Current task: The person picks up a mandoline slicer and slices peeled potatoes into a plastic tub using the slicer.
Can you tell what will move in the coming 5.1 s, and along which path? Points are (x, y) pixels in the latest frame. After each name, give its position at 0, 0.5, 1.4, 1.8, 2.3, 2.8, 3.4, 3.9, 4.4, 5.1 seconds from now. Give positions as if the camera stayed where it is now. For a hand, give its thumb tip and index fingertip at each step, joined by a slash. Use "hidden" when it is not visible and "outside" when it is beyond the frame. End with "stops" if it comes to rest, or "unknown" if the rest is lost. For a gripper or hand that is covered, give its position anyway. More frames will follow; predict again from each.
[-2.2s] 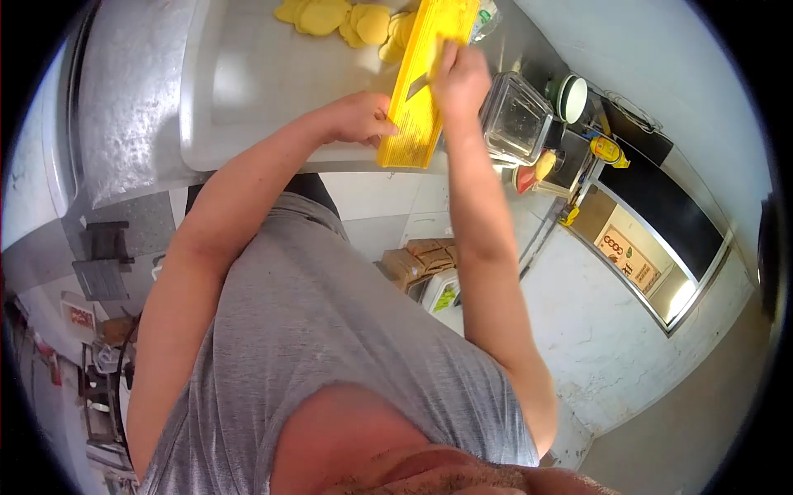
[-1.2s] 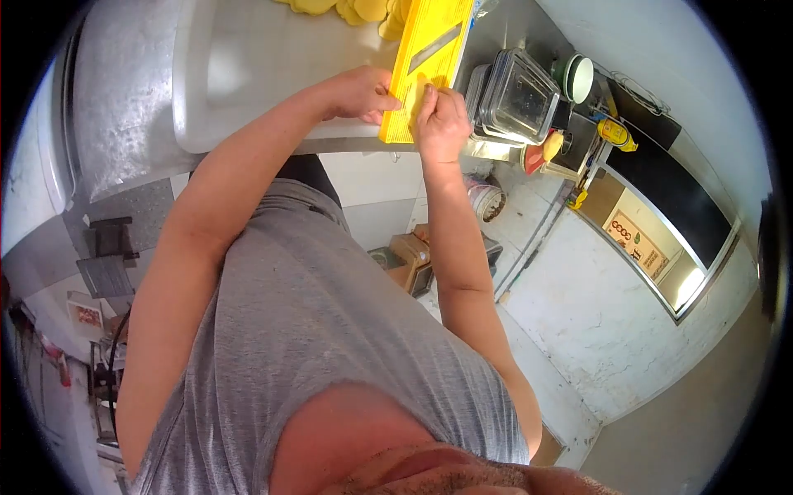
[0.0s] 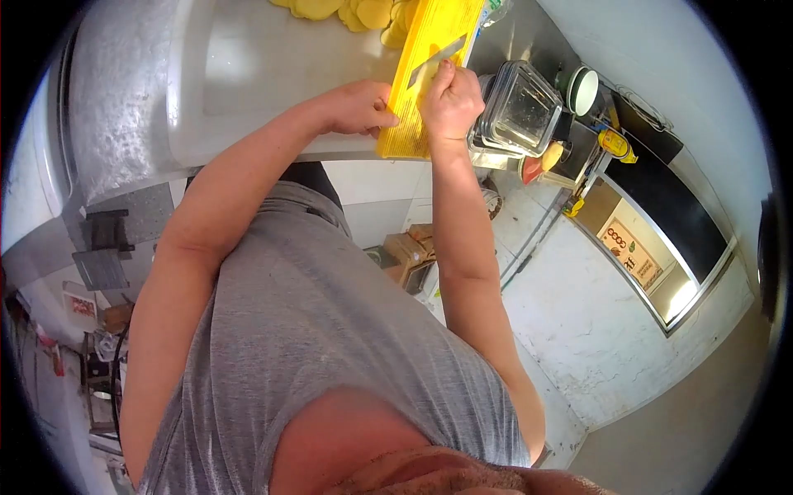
peeled potato piece: (436, 79) (445, 45) (448, 36) (449, 31) outside (461, 6) (426, 124) (406, 154) (442, 144) (426, 133)
right hand: (445, 60)/(442, 71) (454, 31)/(453, 49) (459, 24)/(454, 43) (462, 21)/(460, 23) outside outside (415, 133)/(427, 126) (381, 163)/(410, 148) (477, 152)/(449, 140) (418, 132)/(429, 127)

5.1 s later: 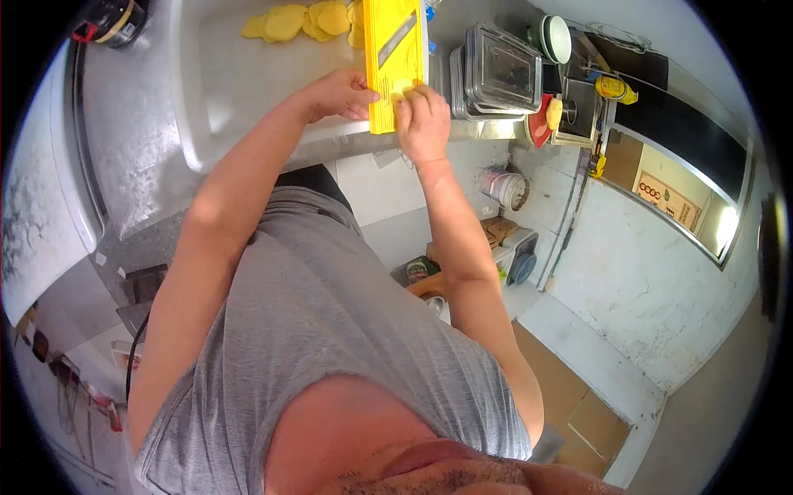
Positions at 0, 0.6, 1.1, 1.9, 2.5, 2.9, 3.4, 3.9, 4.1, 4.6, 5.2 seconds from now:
peeled potato piece: (408, 100) (405, 83) (403, 72) (402, 60) (398, 54) (397, 60) (396, 51) (402, 45) (398, 43) (396, 22) (399, 17)
right hand: (400, 102)/(408, 94) (394, 82)/(399, 86) (394, 68)/(400, 78) (404, 42)/(406, 52) (396, 39)/(403, 55) (408, 40)/(410, 48) (397, 42)/(404, 28) (408, 31)/(413, 20) (389, 37)/(399, 31) (390, 14)/outside (401, 10)/outside

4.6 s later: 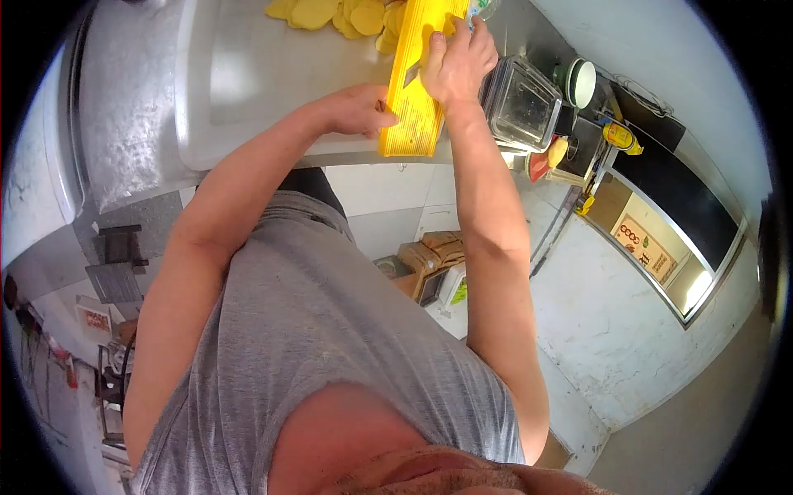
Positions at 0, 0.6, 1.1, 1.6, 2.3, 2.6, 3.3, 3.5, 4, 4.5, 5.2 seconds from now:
yellow mandoline slicer: (424, 62) (424, 61) (427, 59) (427, 61) (427, 64) (426, 63) (426, 64) (427, 61) (430, 58) (442, 67) (479, 83)
peeled potato piece: (437, 43) (440, 36) (442, 30) (444, 40) (442, 45) (441, 40) (444, 26) (452, 8) (432, 75) (436, 135) hidden
left hand: (397, 121)/(395, 116) (397, 121)/(397, 118) (398, 121)/(394, 116) (397, 122)/(396, 117) (398, 118)/(398, 115) (398, 122)/(397, 118) (398, 131)/(395, 127) (397, 121)/(393, 116) (396, 120)/(395, 114) (424, 123)/(429, 123) (460, 118)/(451, 113)
right hand: (434, 34)/(455, 17) (444, 30)/(476, 11) (450, 20)/(483, 6) (457, 27)/(483, 14) (440, 34)/(453, 45) (441, 35)/(455, 48) (452, 15)/(465, 26) outside (431, 70)/(436, 67) (399, 159)/(437, 127) (442, 161)/(466, 146)

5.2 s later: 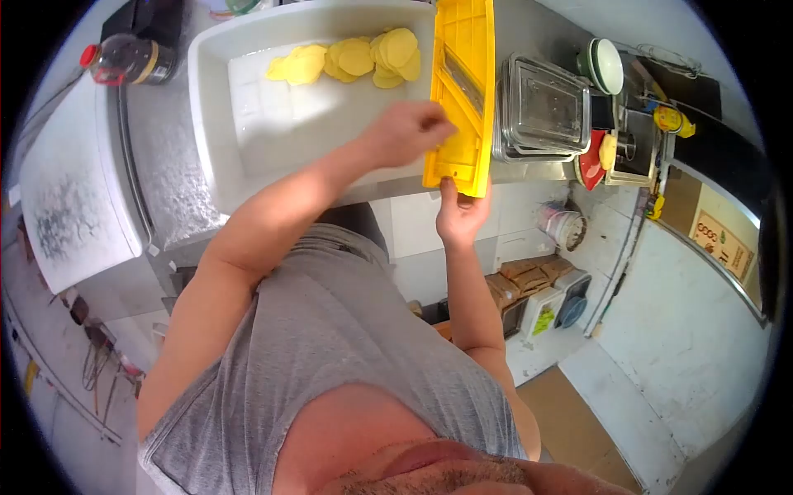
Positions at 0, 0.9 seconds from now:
thin potato slice: (398, 47) (376, 27)
left hand: (447, 131)/(442, 129) (373, 38)/(369, 42)
right hand: (446, 179)/(468, 158) (464, 182)/(485, 161)

